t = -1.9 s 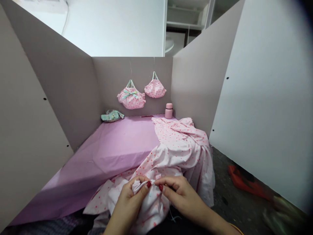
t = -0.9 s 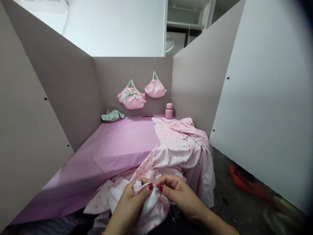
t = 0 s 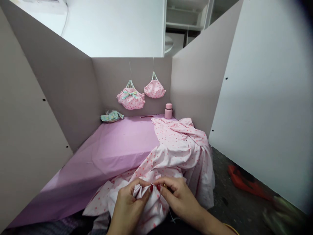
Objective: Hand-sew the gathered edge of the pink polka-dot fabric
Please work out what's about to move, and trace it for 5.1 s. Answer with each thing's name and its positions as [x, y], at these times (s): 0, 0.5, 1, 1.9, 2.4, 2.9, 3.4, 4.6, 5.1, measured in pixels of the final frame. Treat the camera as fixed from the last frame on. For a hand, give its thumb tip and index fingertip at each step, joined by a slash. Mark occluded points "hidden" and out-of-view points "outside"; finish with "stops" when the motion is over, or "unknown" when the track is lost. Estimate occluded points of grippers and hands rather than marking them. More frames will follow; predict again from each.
pink polka-dot fabric: [163, 163] [163, 164] [163, 164] [164, 163] [163, 162] [163, 165] [163, 162] [163, 162] [157, 166]
sewing needle with white thread: [155, 185] [154, 184] [155, 186] [154, 186] [151, 185] [153, 181] [155, 178] hidden hidden
left hand: [151, 187]/[153, 191] [149, 183]/[149, 187] [151, 184]/[149, 188] [151, 185]/[152, 186] [153, 185]/[154, 191] [144, 177]/[145, 180] [146, 177]/[147, 181] [141, 176]/[142, 180] [114, 157]/[116, 164]
right hand: [158, 187]/[150, 185] [160, 187]/[150, 184] [157, 189]/[151, 190] [156, 184]/[153, 181] [156, 189]/[149, 194] unknown

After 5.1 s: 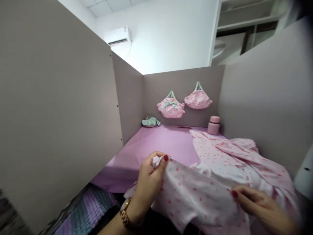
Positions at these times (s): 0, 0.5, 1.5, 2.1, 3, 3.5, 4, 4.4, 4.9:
pink polka-dot fabric: [210, 180] [229, 184] [217, 185] stops
sewing needle with white thread: hidden hidden hidden hidden hidden hidden [221, 207] [210, 207] [209, 208]
left hand: [167, 157]/[168, 163] [199, 178]/[200, 188] [208, 208]/[212, 215] [209, 209]/[204, 216] [208, 208]/[207, 217] [209, 210]/[208, 217] [207, 204]/[202, 211] [208, 204]/[207, 209] [209, 206]/[209, 210]

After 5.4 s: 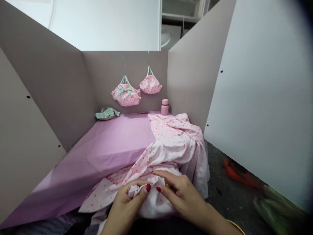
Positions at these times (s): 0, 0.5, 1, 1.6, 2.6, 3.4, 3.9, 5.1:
left hand: [151, 186]/[155, 186] [151, 186]/[152, 190] [151, 190]/[154, 192] [152, 187]/[151, 193] [152, 188]/[150, 193] [152, 190]/[154, 196] [152, 186]/[149, 191] [156, 190]/[152, 196]
right hand: [159, 188]/[151, 176] [160, 189]/[150, 190] [160, 188]/[151, 192] [158, 188]/[154, 194] [157, 191]/[157, 196] [158, 188]/[154, 195] [157, 188]/[154, 193] [156, 190]/[157, 193]

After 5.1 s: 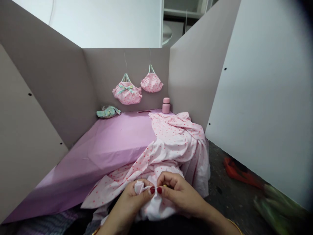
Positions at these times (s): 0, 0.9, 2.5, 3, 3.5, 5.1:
sewing needle with white thread: [156, 189] [185, 152] [216, 152] [165, 161] [155, 173] hidden
left hand: [158, 188]/[153, 194] [145, 176]/[143, 178] [141, 172]/[140, 174] [139, 171]/[138, 173] [140, 172]/[140, 176] [137, 174]/[136, 178]
right hand: [157, 188]/[158, 190] [189, 145]/[186, 142] [223, 134]/[226, 137] [168, 160]/[167, 161] [156, 175]/[156, 179] unknown

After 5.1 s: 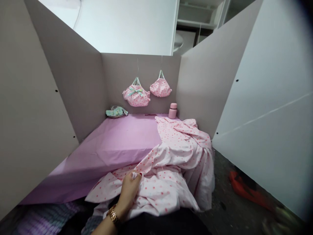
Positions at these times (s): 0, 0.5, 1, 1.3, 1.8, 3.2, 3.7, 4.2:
pink polka-dot fabric: [166, 163] [165, 163] [176, 152] [169, 159] stops
left hand: [142, 174]/[141, 177] [142, 169]/[142, 171] [158, 183]/[154, 191] [152, 175]/[150, 182] [157, 182]/[157, 188] [155, 180]/[157, 181] [156, 181]/[158, 181] [156, 182]/[156, 188]

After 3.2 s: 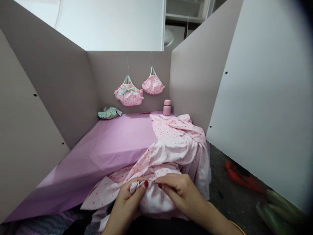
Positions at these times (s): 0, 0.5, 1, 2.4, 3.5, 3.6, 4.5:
sewing needle with white thread: [154, 182] [155, 183] [155, 184] [155, 185] [213, 168] [219, 166] [190, 148]
left hand: [149, 183]/[151, 183] [149, 184]/[152, 184] [150, 185]/[151, 191] [154, 186]/[152, 189] [143, 176]/[142, 179] stops
right hand: [162, 187]/[150, 184] [161, 187]/[152, 174] [161, 189]/[150, 187] [157, 183]/[151, 180] unknown

